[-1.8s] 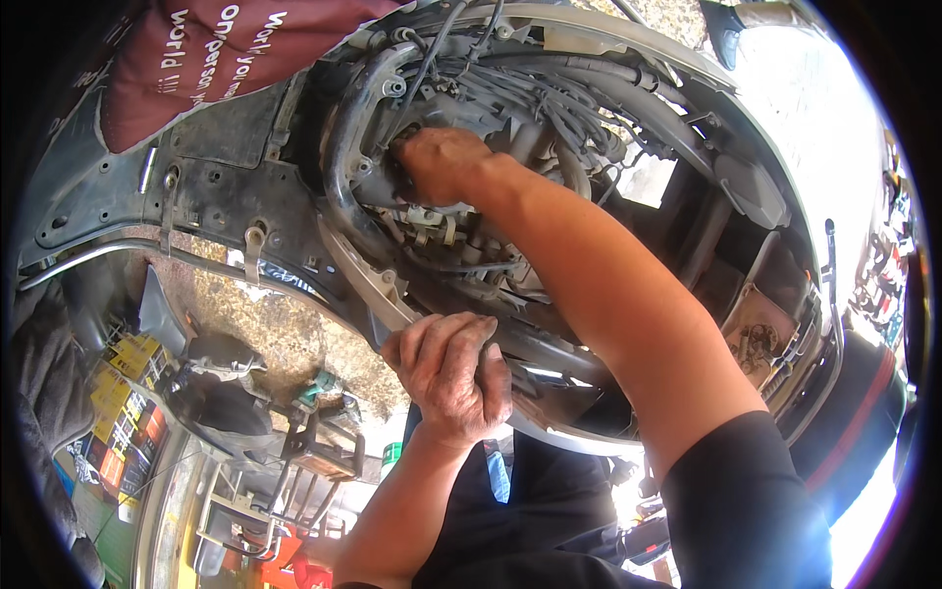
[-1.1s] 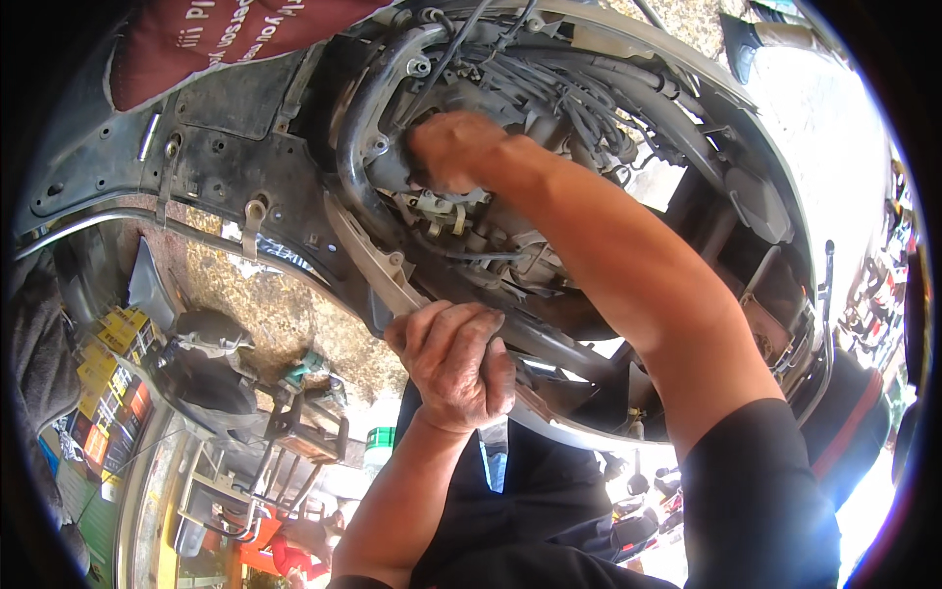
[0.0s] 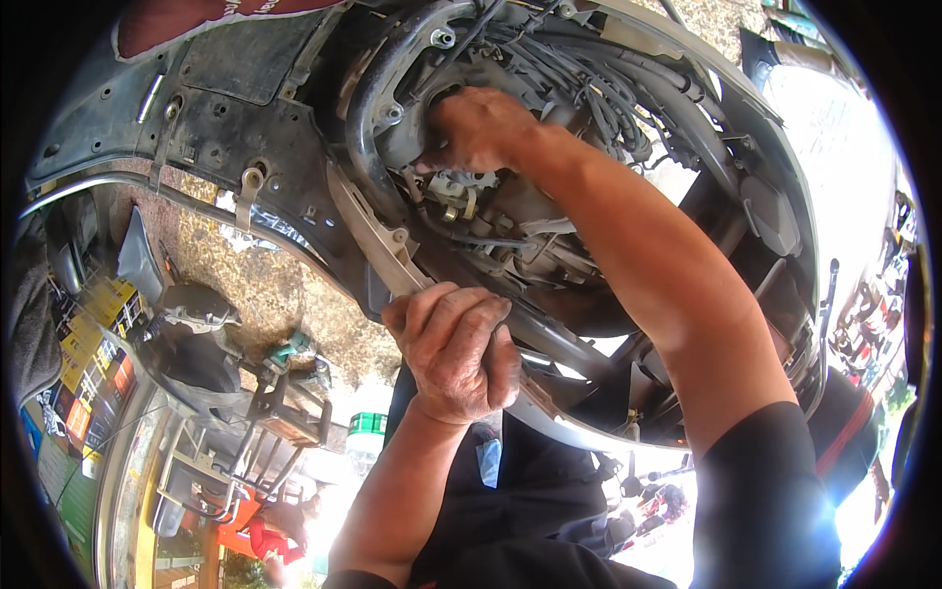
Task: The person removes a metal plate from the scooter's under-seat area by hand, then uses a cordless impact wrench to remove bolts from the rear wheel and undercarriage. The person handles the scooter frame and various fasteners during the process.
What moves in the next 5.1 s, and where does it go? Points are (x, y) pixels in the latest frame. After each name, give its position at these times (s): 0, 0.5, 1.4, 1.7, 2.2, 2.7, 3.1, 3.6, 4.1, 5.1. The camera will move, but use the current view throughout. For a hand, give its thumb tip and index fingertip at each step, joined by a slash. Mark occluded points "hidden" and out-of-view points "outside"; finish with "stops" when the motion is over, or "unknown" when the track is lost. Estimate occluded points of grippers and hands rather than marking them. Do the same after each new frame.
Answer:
grey dusty engine cover plate: (424, 121) (451, 100) (467, 94) (469, 96) (467, 101) (457, 117) (462, 118) (486, 131) (495, 123) (515, 127)
left hand: (504, 331)/(501, 303) (491, 144)/(432, 117) (501, 117)/(413, 94) (512, 120)/(422, 86) (505, 171)/(448, 115) (438, 175)/(422, 151) (443, 161)/(425, 158) (454, 158)/(422, 143) (480, 88)/(448, 98) (505, 126)/(478, 127)
right hand: (423, 167)/(443, 142) (445, 142)/(441, 133) (441, 163)/(433, 144) (440, 164)/(433, 146) (463, 163)/(451, 143) (458, 173)/(458, 153) (459, 178)/(463, 155) (529, 133)/(533, 111) (527, 122)/(544, 77) (531, 127)/(543, 102)

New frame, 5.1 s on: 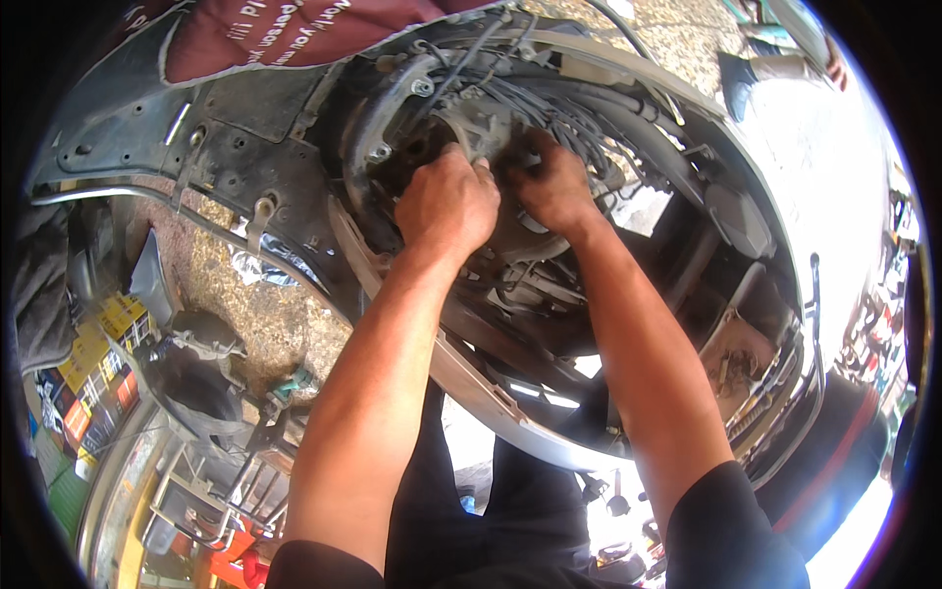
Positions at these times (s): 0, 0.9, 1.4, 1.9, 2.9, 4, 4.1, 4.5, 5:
grey dusty engine cover plate: (493, 165) (497, 211) (478, 207) (482, 209) (493, 205) (491, 167) (496, 168) (485, 153) (485, 149)
left hand: (480, 163)/(459, 166) (488, 188)/(469, 187) (449, 217)/(436, 199) (441, 201)/(436, 199) (459, 219)/(457, 215) (480, 214)/(462, 213) (491, 166)/(463, 170) (504, 149)/(497, 158) (498, 148)/(493, 161)
right hand: (508, 165)/(520, 142) (475, 161)/(429, 152) (489, 197)/(461, 167) (472, 157)/(452, 165) (501, 187)/(474, 178) (522, 177)/(520, 161) (513, 179)/(517, 159) (491, 167)/(510, 148) (482, 176)/(496, 148)

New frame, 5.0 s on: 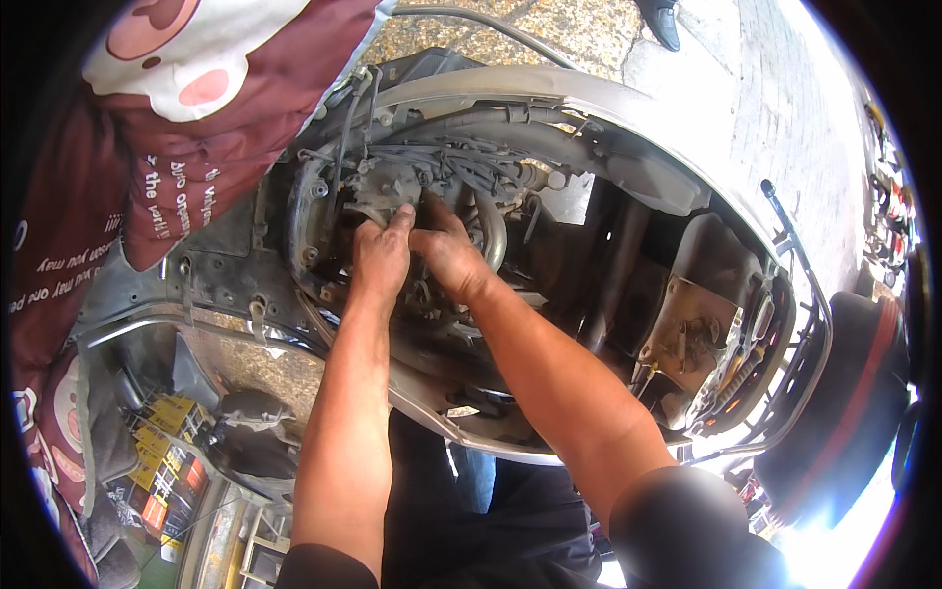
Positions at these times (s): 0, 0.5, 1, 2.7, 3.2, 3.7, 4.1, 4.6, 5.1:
grey dusty engine cover plate: (400, 206) (396, 206) (394, 211) (392, 218) (389, 226) (391, 238) (389, 244) (409, 251) (403, 261)
left hand: (405, 206)/(412, 212) (407, 206)/(411, 208) (391, 200)/(405, 215) (440, 242)/(443, 232) (442, 248)/(445, 246) (452, 260)/(452, 254) (462, 260)/(458, 248) (484, 265)/(484, 270) (507, 272)/(480, 265)
right hand: (402, 234)/(417, 195) (405, 235)/(422, 194) (408, 242)/(428, 197) (388, 228)/(395, 206) (395, 231)/(386, 217) (403, 241)/(383, 220) (406, 247)/(387, 216) (418, 226)/(398, 202) (424, 244)/(392, 215)

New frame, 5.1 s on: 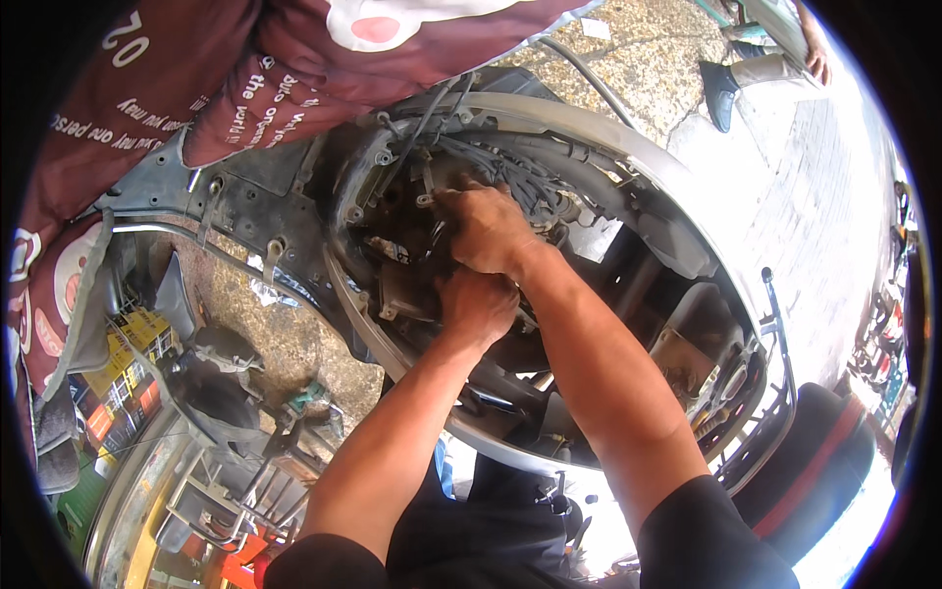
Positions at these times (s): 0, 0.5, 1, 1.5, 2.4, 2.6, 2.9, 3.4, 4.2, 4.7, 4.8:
grey dusty engine cover plate: (434, 247) (445, 252) (457, 249) (463, 239) (454, 251) (450, 251) (431, 252) (399, 244) (397, 236) (408, 234) (415, 232)
left hand: (522, 285)/(500, 273) (520, 287)/(511, 281) (438, 323)/(424, 294) (439, 254)/(421, 257) (423, 277)/(414, 264) (420, 275)/(410, 262) (413, 277)/(400, 268) (393, 266)/(392, 255) stops
right hand: (461, 237)/(439, 203) (472, 224)/(458, 189) (465, 221)/(463, 186) (458, 285)/(473, 282) (454, 299)/(456, 289) (451, 293)/(446, 278) (433, 306)/(437, 296) (425, 310)/(423, 298) (423, 302)/(416, 298) (428, 299)/(422, 298) (433, 297)/(427, 295)

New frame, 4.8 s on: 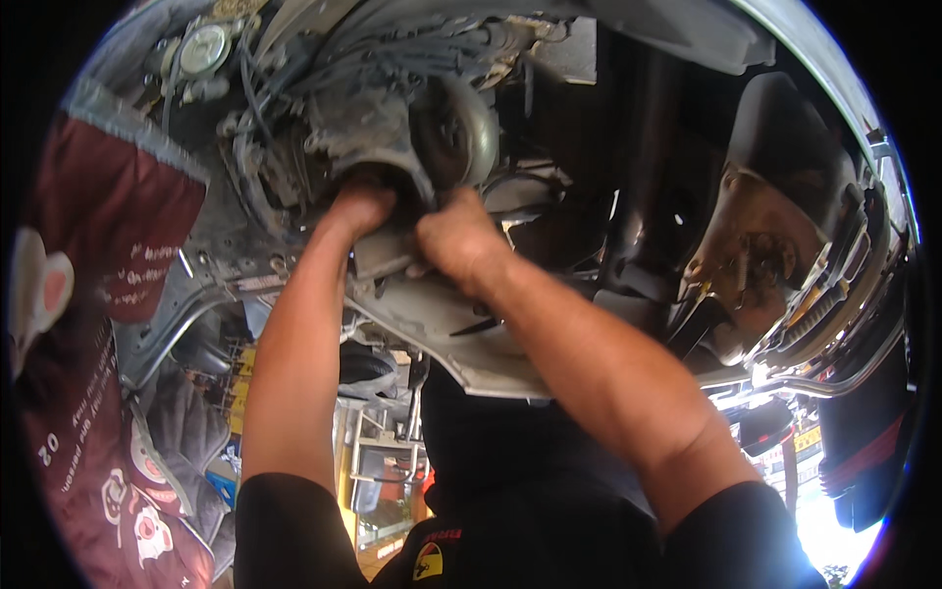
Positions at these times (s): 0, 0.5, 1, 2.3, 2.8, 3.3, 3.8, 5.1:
grey dusty engine cover plate: (375, 162) (376, 167) (379, 165) (384, 202) (362, 202) (369, 193) (394, 161) (472, 205)
left hand: (389, 193)/(381, 182) (395, 187)/(384, 180) (392, 191)/(384, 171) (385, 263)/(373, 239) (352, 242)/(341, 231) (343, 251)/(343, 238) (379, 123)/(399, 116) (387, 192)/(412, 172)
right hand: (417, 229)/(417, 224) (458, 201)/(465, 216) (473, 226)/(469, 210) (397, 229)/(415, 235) (388, 209)/(395, 230) (414, 211)/(435, 239) (420, 211)/(449, 223) (583, 213)/(546, 190)

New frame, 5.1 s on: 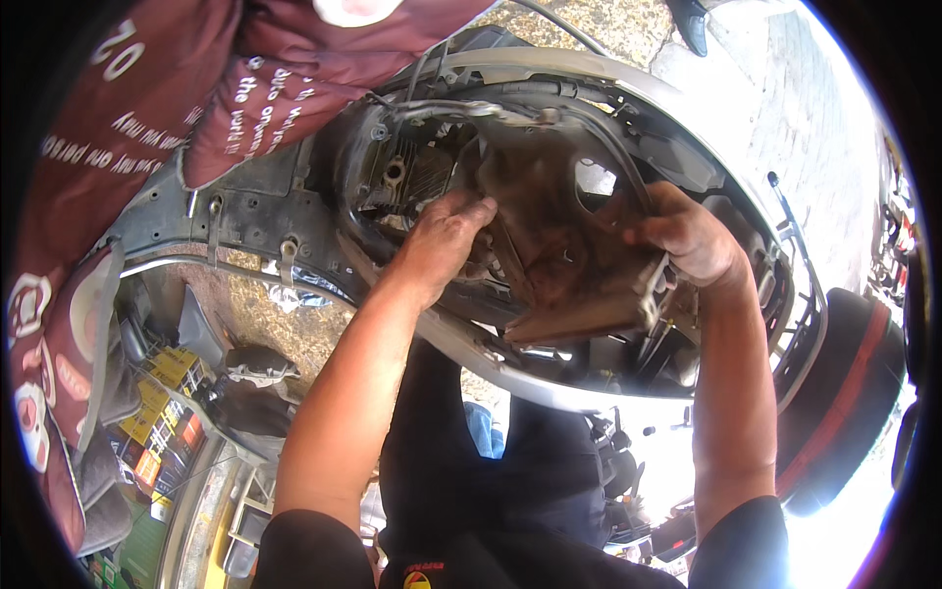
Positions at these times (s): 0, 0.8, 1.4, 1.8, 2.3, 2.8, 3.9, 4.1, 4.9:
grey dusty engine cover plate: (552, 228) (558, 463) outside outside outside outside (300, 578) (306, 556) (292, 535)
left hand: (491, 202)/(498, 202) (446, 511)/(449, 468) outside outside outside outside (336, 578)/(328, 570) (333, 565)/(335, 559) (322, 532)/(326, 533)
right hand: (632, 234)/(602, 229) (599, 515)/(597, 458) outside outside outside outside (339, 588)/(335, 583) (345, 579)/(324, 569) (258, 542)/(246, 527)

